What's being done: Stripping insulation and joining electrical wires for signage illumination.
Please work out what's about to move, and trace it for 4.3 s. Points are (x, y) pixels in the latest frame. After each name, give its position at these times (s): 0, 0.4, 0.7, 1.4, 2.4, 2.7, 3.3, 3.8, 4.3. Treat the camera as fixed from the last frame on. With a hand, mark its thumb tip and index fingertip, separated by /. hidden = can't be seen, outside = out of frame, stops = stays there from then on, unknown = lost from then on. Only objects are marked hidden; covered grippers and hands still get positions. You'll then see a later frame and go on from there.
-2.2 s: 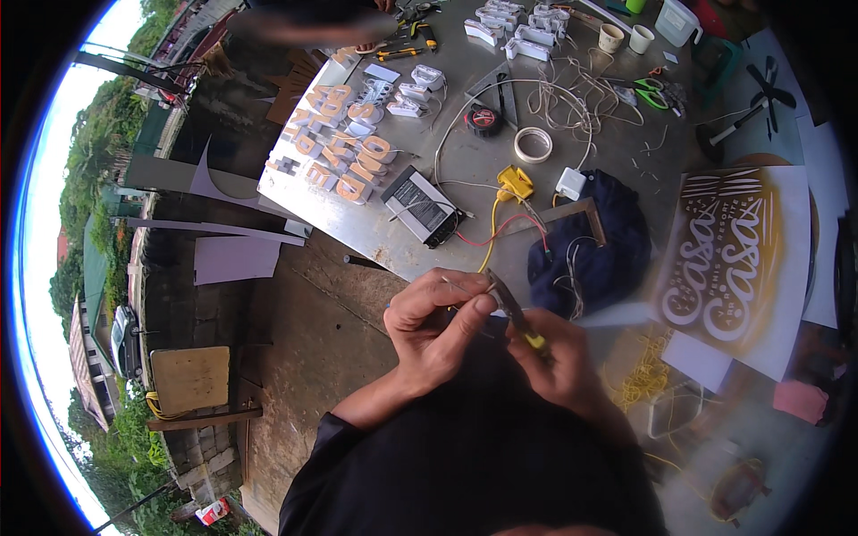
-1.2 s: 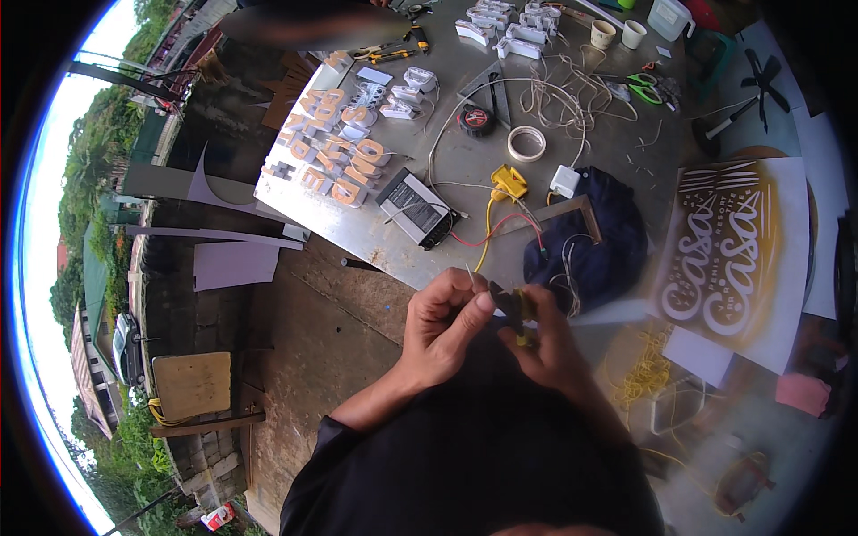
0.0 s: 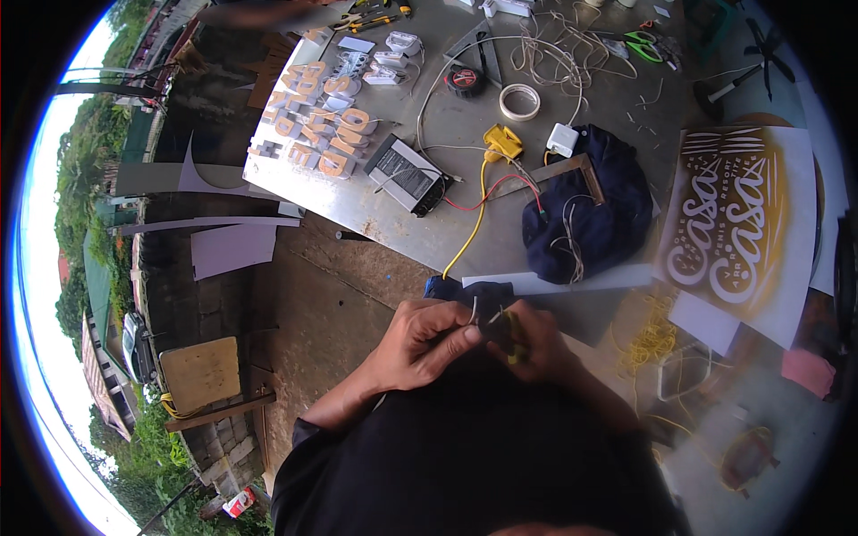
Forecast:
yellow-handled wire stripper: (505, 335) (457, 346) (433, 381) (393, 439) (371, 433) (368, 432) (364, 419) (351, 424) (347, 436)
short white two-strand wire: (473, 319) (407, 346) (384, 397) (356, 462) (338, 448) (329, 433) (308, 422) (307, 432) (316, 441)
left hand: (477, 329)/(473, 332) (413, 351)/(422, 366) (389, 394)/(392, 403) (359, 462)/(355, 473) (341, 447)/(341, 436) (333, 434)/(334, 424) (305, 425)/(314, 420) (306, 437)/(310, 431) (318, 446)/(317, 441)
right hand: (492, 343)/(505, 322) (454, 365)/(455, 339) (438, 396)/(431, 372) (405, 448)/(387, 431) (379, 444)/(369, 429) (377, 444)/(367, 426) (372, 435)/(361, 413) (359, 441)/(346, 418) (357, 449)/(338, 428)

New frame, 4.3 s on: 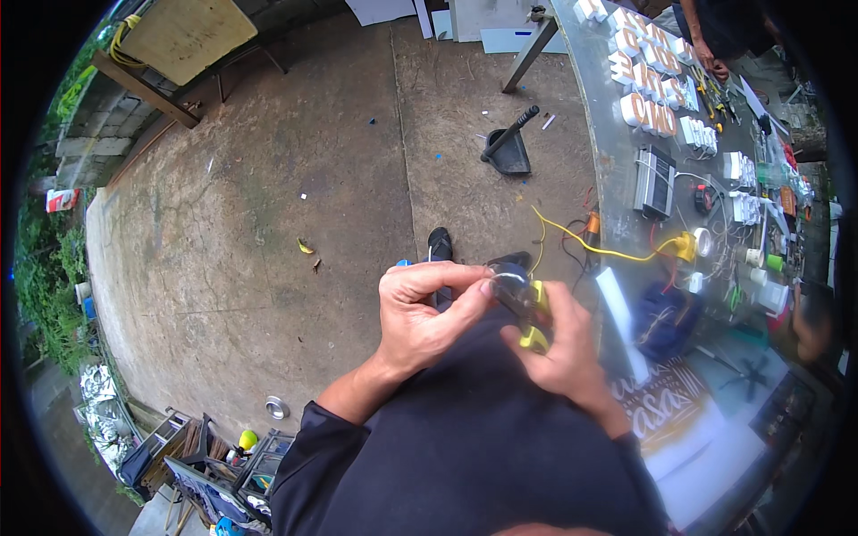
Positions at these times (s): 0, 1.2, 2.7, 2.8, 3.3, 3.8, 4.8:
yellow-handled wire stripper: (528, 307) (526, 309) (520, 308) (519, 308) (522, 311) (527, 325) (534, 343)
short white two-strand wire: (493, 276) (495, 275) (487, 271) (487, 270) (491, 273) (489, 310) (486, 339)
left hand: (482, 284)/(489, 276) (485, 285)/(490, 286) (480, 276)/(482, 275) (483, 275)/(484, 275) (480, 276)/(484, 277) (477, 307)/(475, 301) (475, 326)/(473, 320)
right hand: (506, 331)/(529, 288) (500, 330)/(517, 305) (494, 331)/(512, 309) (495, 331)/(513, 310) (498, 329)/(518, 305) (523, 328)/(543, 305) (531, 328)/(561, 311)

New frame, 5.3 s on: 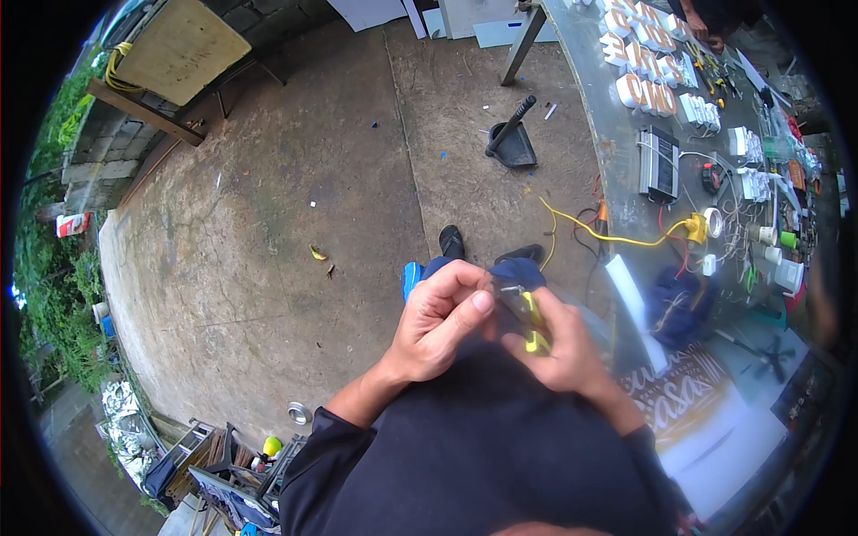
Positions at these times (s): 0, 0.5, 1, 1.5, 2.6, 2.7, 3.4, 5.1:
yellow-handled wire stripper: (527, 322) (519, 309) (518, 307) (498, 326) (493, 309) (497, 306) (572, 269) (684, 272)
short white two-strand wire: (500, 289) (495, 271) (498, 271) (466, 305) (443, 264) (448, 263) (473, 175) hidden
left hand: (487, 295)/(489, 293) (484, 275)/(486, 282) (489, 279)/(490, 299) (462, 311)/(440, 333) (459, 284)/(456, 264) (463, 279)/(462, 271) (482, 188)/(492, 191) (792, 303)/(783, 302)
right hand: (505, 338)/(522, 312) (500, 334)/(517, 318) (500, 331)/(512, 310) (487, 360)/(493, 327) (489, 328)/(511, 306) (491, 327)/(513, 304) (559, 292)/(552, 270) (676, 272)/(683, 252)

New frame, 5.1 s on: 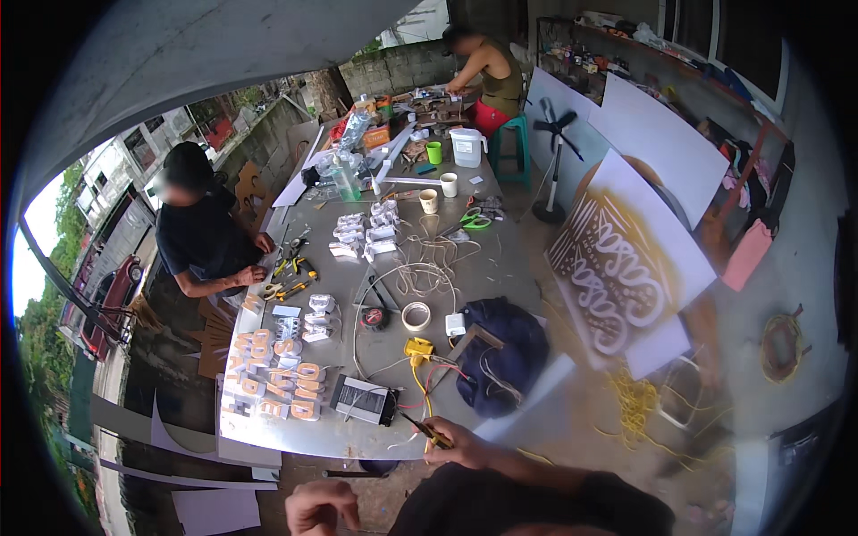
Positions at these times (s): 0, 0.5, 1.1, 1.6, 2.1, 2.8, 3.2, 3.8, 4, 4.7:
yellow-handled wire stripper: (430, 434) (422, 444) (425, 478) (411, 491) (414, 466) (417, 458) (422, 451) (423, 446) (425, 446) (448, 423)
short white two-strand wire: hidden hidden hidden (354, 453) hidden hidden (407, 455) (409, 454) (402, 449) (377, 434)
right hand: (425, 458)/(414, 432) (421, 470)/(411, 442) (432, 493)/(408, 462) (429, 504)/(400, 479) (426, 489)/(405, 456) (424, 481)/(407, 452) (424, 473)/(408, 451) (428, 467)/(408, 443) (432, 466)/(410, 442) (446, 449)/(428, 421)

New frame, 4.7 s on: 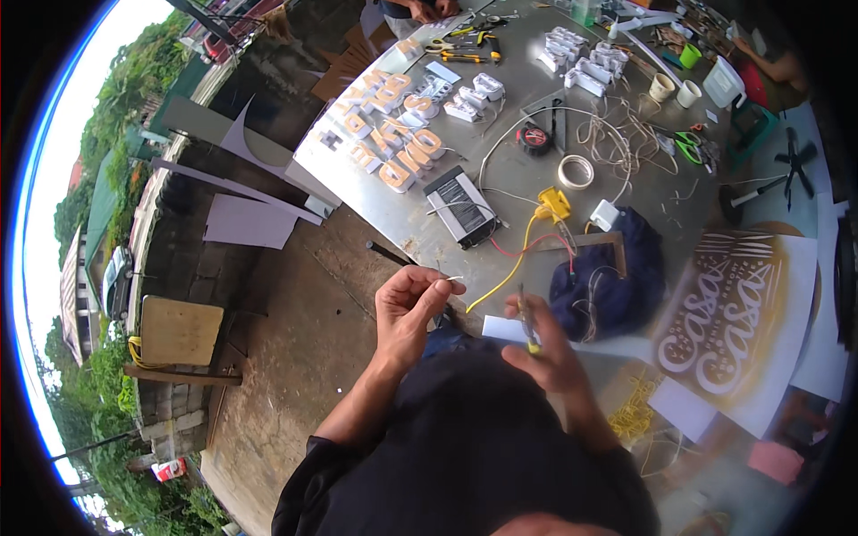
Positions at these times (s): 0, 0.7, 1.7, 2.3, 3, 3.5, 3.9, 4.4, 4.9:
yellow-handled wire stripper: (528, 326) (406, 350) (350, 366) (358, 364) (359, 360) (367, 359) (365, 360) (368, 360) (373, 359)
short white two-strand wire: (452, 279) (344, 329) (298, 350) (314, 341) (318, 334) (320, 334) (321, 333) (331, 334) (331, 337)
left hand: (446, 281)/(445, 285) (340, 335)/(340, 334) (297, 354)/(296, 350) (315, 350)/(310, 344) (319, 342)/(313, 338) unknown
right hand: (502, 349)/(511, 303) (391, 367)/(407, 331) (343, 380)/(350, 348) (343, 389)/(357, 371) (344, 378)/(358, 359) (352, 380)/(362, 355) (350, 379)/(366, 364) (354, 378)/(372, 366) (372, 377)/(375, 360)

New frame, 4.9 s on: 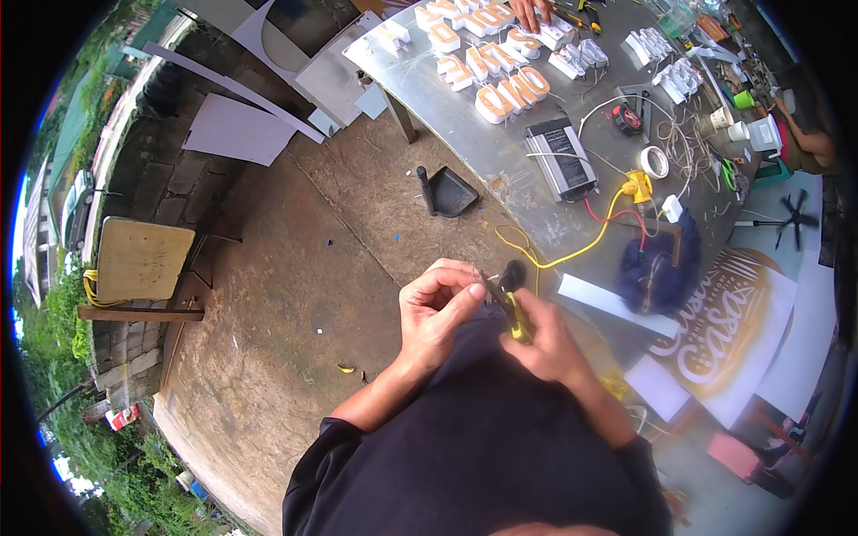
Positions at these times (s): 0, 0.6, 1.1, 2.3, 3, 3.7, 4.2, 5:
yellow-handled wire stripper: (511, 311) (513, 327) (506, 352) (487, 356) (456, 380) (441, 362) (448, 356) (436, 383)
short white two-strand wire: (483, 280) (479, 301) (468, 330) (440, 347) (397, 378) (384, 360) (390, 351) (356, 383)
left hand: (478, 289)/(477, 285) (478, 307)/(483, 314) (464, 337)/(470, 339) (442, 352)/(406, 365) (395, 386)/(356, 402) (371, 378)/(357, 395) (382, 361)/(395, 350) (355, 386)/(369, 383)
right hand: (507, 333)/(514, 313) (509, 347)/(515, 325) (501, 366)/(510, 340) (474, 375)/(483, 349) (445, 405)/(456, 372) (429, 394)/(438, 364) (435, 376)/(438, 343) (449, 378)/(446, 349)

